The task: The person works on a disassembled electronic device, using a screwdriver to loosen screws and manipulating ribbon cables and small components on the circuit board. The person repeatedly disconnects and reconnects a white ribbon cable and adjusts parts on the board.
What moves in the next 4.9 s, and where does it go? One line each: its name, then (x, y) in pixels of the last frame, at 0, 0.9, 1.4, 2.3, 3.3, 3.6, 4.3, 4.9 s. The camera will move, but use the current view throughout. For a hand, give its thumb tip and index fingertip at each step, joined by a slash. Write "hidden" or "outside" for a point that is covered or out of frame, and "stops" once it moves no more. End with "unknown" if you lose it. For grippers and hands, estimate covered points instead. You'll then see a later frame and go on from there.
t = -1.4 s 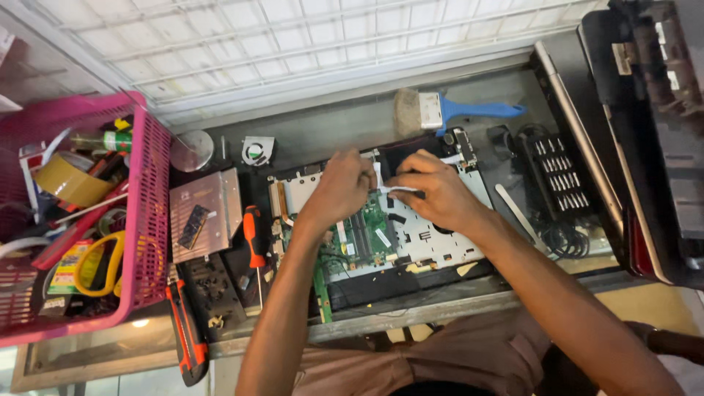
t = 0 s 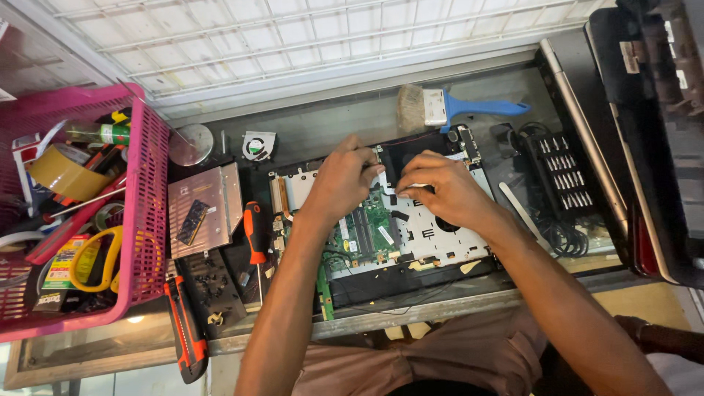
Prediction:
left hand: (381, 169)/(372, 170) (372, 184)/(368, 180) (375, 180)/(368, 178) (368, 181)/(369, 175) stops
right hand: (399, 193)/(397, 191) (396, 197)/(396, 193) (399, 198)/(396, 195) (398, 186)/(395, 187) (389, 183)/(381, 181) (388, 185)/(384, 178) stops

